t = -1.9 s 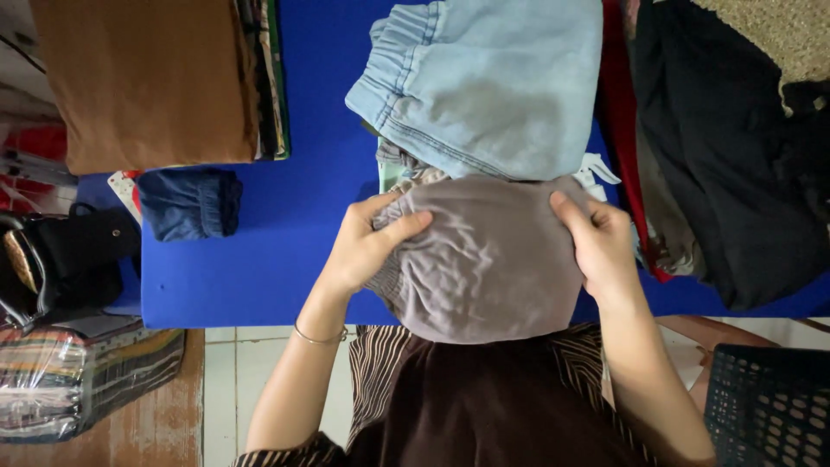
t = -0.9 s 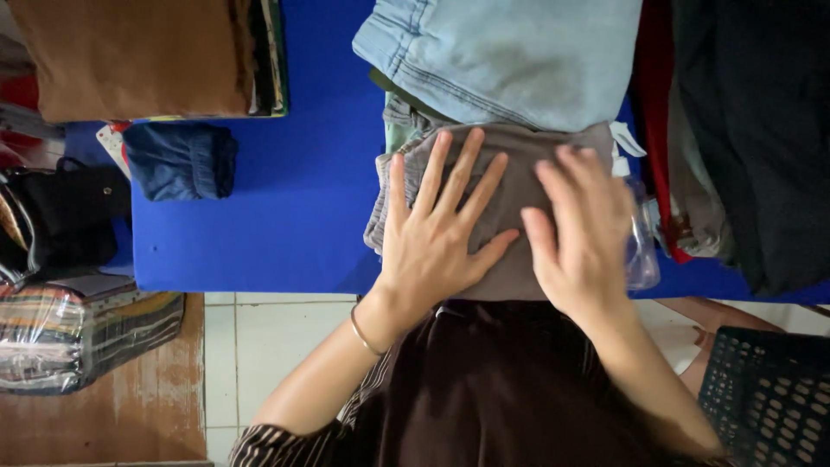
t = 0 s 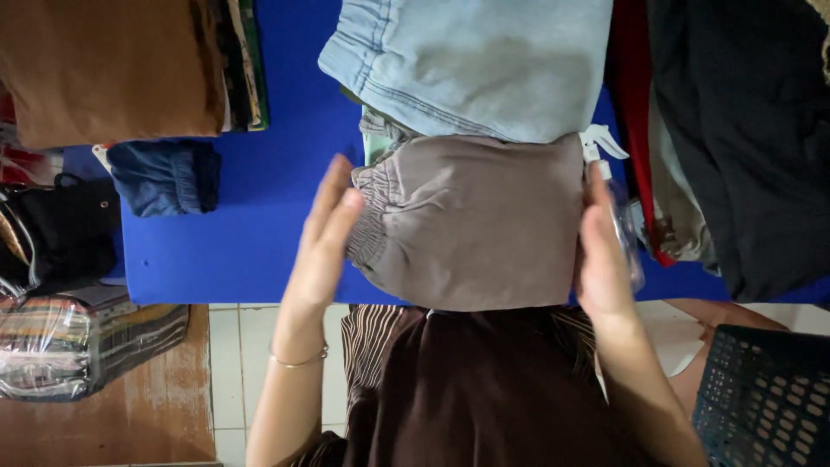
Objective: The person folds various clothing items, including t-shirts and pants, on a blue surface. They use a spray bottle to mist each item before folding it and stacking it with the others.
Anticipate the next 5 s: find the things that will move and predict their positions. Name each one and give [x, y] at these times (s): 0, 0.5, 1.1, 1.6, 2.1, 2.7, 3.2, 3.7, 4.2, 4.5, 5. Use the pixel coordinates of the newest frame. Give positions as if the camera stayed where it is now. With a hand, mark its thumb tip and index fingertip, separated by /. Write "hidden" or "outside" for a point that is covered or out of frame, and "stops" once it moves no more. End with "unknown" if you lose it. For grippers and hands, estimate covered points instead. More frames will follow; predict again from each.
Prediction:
clear spray bottle with white nozzle: [617, 218] [617, 218] [617, 218] [617, 218] [617, 218] [689, 199] [825, 240] [659, 341] [578, 305] [578, 311] [572, 315]
left hand: [352, 192]/[344, 154] [337, 177]/[362, 159] [516, 283]/[517, 221] [522, 256]/[516, 195] [446, 229]/[383, 167] [506, 226]/[523, 169] [586, 211]/[570, 143] [400, 248]/[376, 205] [409, 248]/[381, 206] [425, 209]/[403, 171] [409, 269]/[414, 189]
right hand: [594, 207]/[591, 167] [574, 197]/[562, 163] [562, 245]/[590, 187] [536, 235]/[556, 182] [586, 232]/[612, 202] [609, 202]/[655, 159] [669, 235]/[737, 187] [561, 332]/[570, 283] [519, 290]/[543, 240] [526, 286]/[547, 249] [539, 291]/[561, 258]

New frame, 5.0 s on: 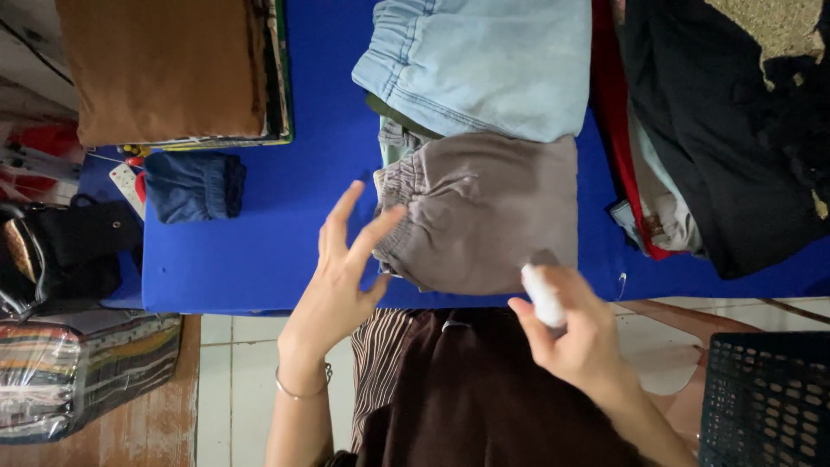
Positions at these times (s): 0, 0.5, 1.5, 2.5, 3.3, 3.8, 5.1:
clear spray bottle with white nozzle: [551, 315] [520, 356] [520, 274] [579, 251] stops
folded brown shirt: [163, 60] [163, 60] [163, 60] [163, 60] [163, 60] [163, 60] [489, 259]
left hand: [395, 283]/[396, 205] [389, 254]/[402, 218] [388, 273]/[396, 237] [483, 85]/outside [435, 107]/[390, 50] [224, 285]/[218, 264] [408, 286]/[386, 217]
right hand: [521, 296]/[540, 263] [493, 331]/[508, 303] [475, 285]/[483, 240] [577, 161]/[608, 117] [477, 57]/[481, 3] [178, 255]/[96, 199] [587, 264]/[582, 210]

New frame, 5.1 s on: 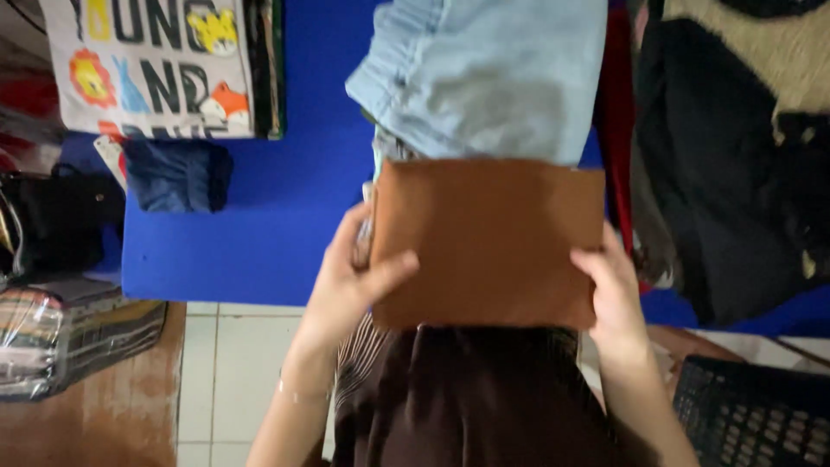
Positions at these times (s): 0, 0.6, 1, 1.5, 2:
left hand: [410, 260]/[393, 196] [410, 244]/[405, 191] [475, 253]/[484, 195] [470, 233]/[462, 172] [369, 239]/[388, 210]
right hand: [580, 255]/[577, 206] [585, 250]/[580, 206] [511, 250]/[518, 201] [502, 245]/[497, 195] [591, 202]/[559, 173]

